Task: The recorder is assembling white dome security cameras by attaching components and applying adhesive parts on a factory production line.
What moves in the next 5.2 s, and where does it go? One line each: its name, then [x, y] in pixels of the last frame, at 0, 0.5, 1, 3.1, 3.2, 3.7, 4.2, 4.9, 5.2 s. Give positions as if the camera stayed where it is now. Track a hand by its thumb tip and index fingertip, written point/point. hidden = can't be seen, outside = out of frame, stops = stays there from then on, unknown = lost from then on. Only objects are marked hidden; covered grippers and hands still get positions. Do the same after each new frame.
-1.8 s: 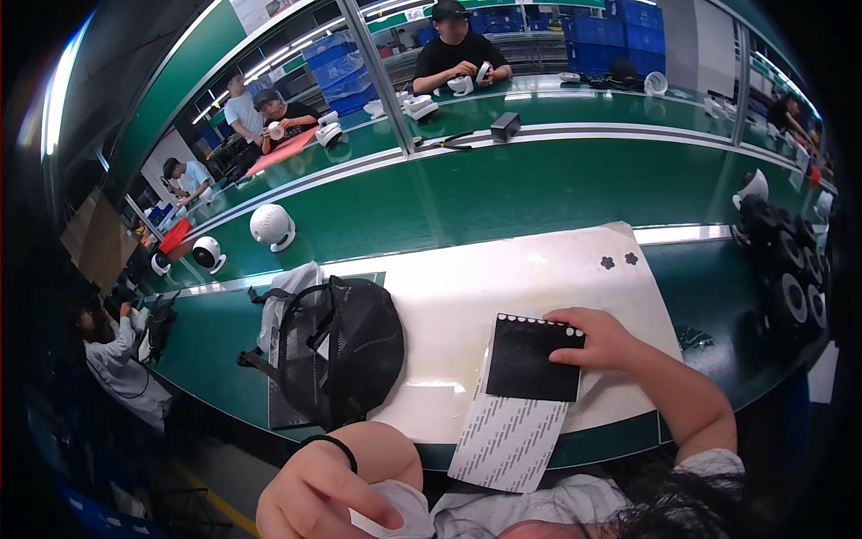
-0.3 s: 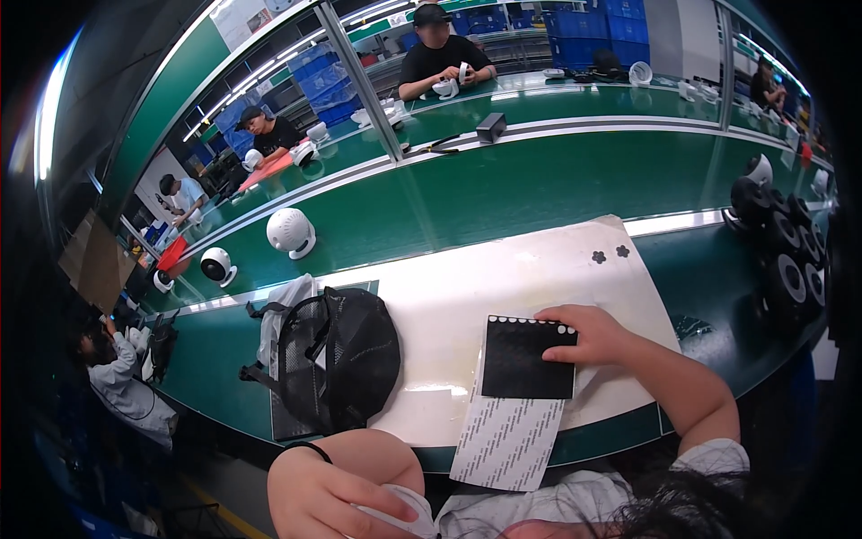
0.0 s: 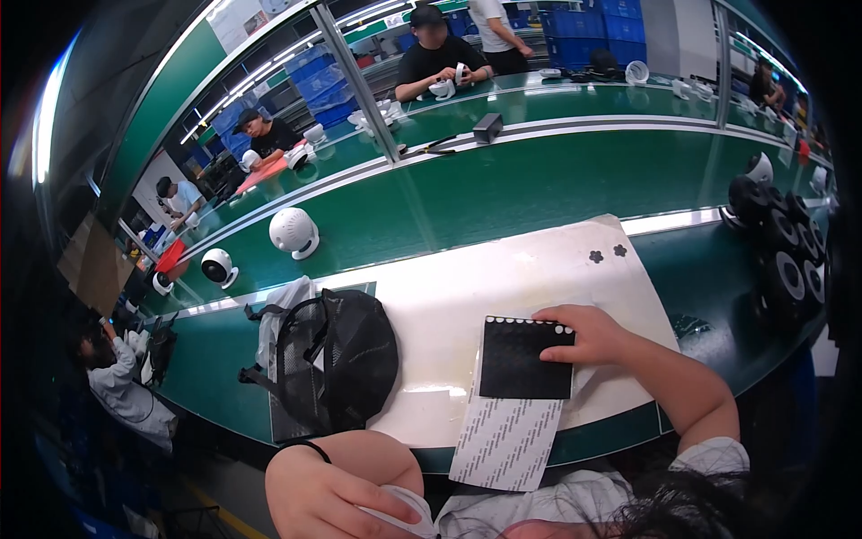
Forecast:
left hand: outside outside [326, 516]/[371, 526] [353, 512]/[405, 483] [349, 508]/[405, 485] [342, 518]/[397, 531] [363, 521]/[389, 532] [362, 523]/[394, 514] [364, 524]/[397, 511]

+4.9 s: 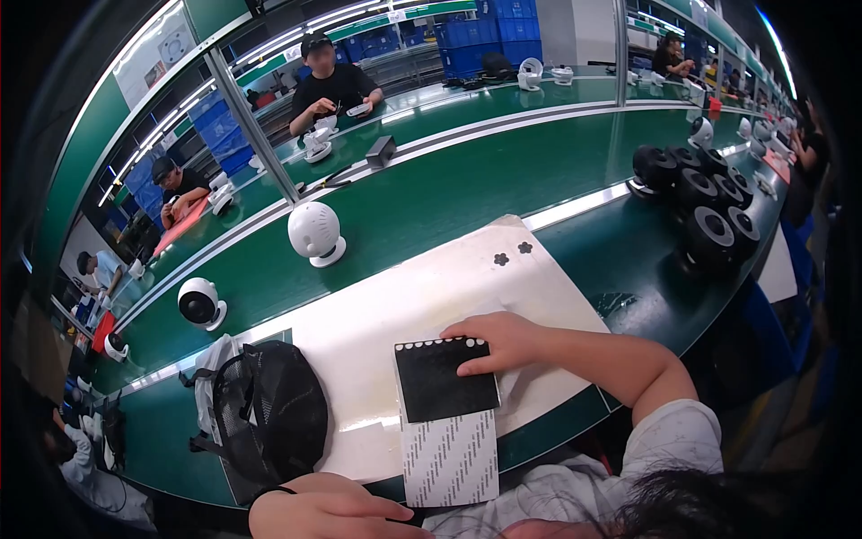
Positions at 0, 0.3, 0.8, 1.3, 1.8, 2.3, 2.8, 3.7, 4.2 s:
black adhesive pad sheet with white backing: [448, 411] [447, 411] [447, 411] [444, 415] [441, 415] [442, 415] [418, 407] [416, 440] [436, 453]
white dome camera with round base: [315, 233] [315, 233] [315, 233] [315, 233] [315, 233] [315, 233] [315, 233] [414, 265] [460, 359]
left hand: outside outside outside outside [469, 458]/[488, 397] [404, 387]/[351, 313] [392, 387]/[381, 359] [398, 429]/[393, 381] [418, 438]/[428, 429]

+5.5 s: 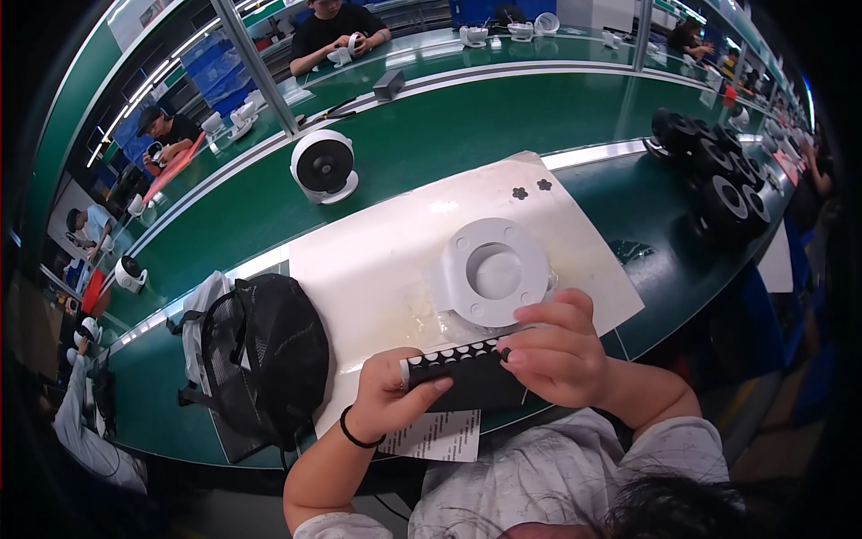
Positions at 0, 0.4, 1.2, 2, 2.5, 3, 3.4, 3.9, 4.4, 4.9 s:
black adhesive pad sheet with white backing: [455, 391] [447, 393] [460, 405] [443, 424] [421, 430] [414, 433] [410, 432] [407, 432] [389, 428] [363, 421]
white dome camera with round base: [490, 279] [490, 279] [490, 279] [466, 304] [442, 302] [433, 309] [427, 311] [416, 306] [404, 306] [390, 307]
left hand: [445, 383]/[439, 386] [443, 386]/[436, 387] [438, 405]/[439, 391] [423, 427]/[402, 419] [403, 432]/[386, 421] [394, 435]/[378, 423] [391, 434]/[373, 420] [388, 434]/[373, 421] [368, 423]/[377, 404] [346, 404]/[357, 383]
right hand: [515, 364]/[508, 363] [492, 390]/[490, 391] [517, 260]/[474, 240] [502, 260]/[448, 231] [494, 298]/[424, 253] [414, 269]/[379, 214] [411, 259]/[374, 219] [425, 346]/[428, 337] [418, 373]/[410, 339] [403, 372]/[397, 338]

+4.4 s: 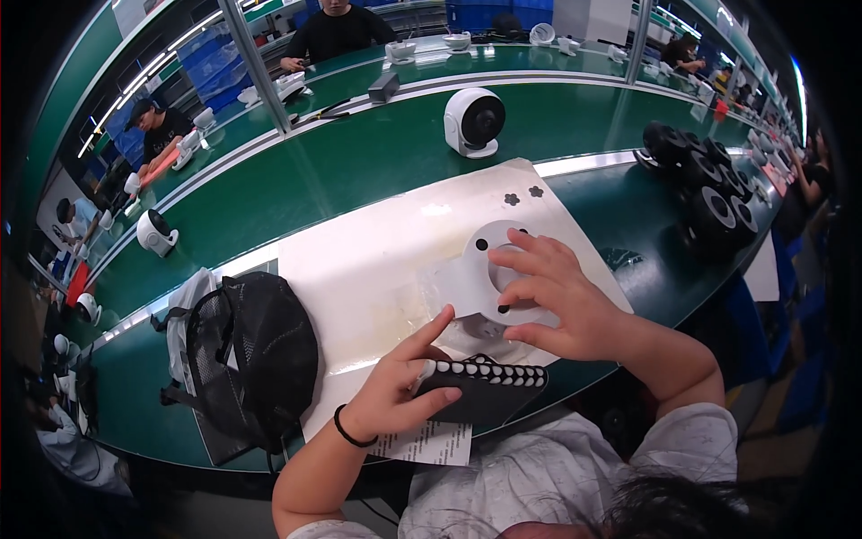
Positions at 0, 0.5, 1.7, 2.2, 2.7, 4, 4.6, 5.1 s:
black adhesive pad sheet with white backing: [474, 399] [451, 395] [427, 391] [428, 397] [420, 398] [375, 362] [355, 372] [362, 366]
white dome camera with round base: [492, 280] [483, 281] [469, 280] [461, 283] [379, 146] stops
left hand: [453, 397]/[460, 378] [432, 380]/[441, 358] [423, 385]/[431, 367] [411, 380]/[422, 362] [403, 382]/[411, 367] [347, 322]/[357, 314] [322, 332]/[332, 327] [332, 321]/[342, 317]
right hand: [513, 338]/[508, 307] [500, 339]/[496, 306] [469, 384]/[467, 381] [522, 316]/[522, 301] [517, 303]/[511, 272] [433, 191]/[432, 180] [602, 460]/[560, 479] [592, 484]/[567, 473]

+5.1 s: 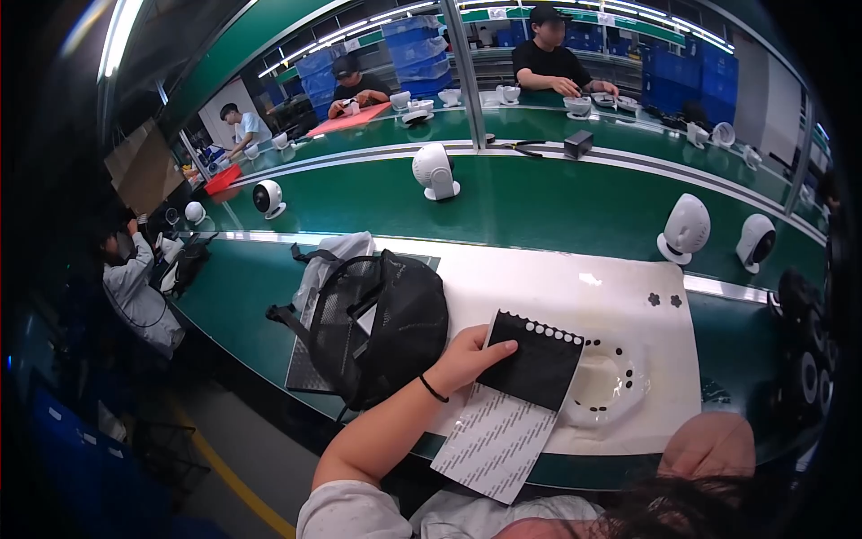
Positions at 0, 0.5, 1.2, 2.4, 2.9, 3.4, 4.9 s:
right hand: outside/[692, 531] [715, 538]/[698, 531] [726, 536]/[706, 527] [729, 528]/[712, 521] [738, 532]/[719, 524] unknown

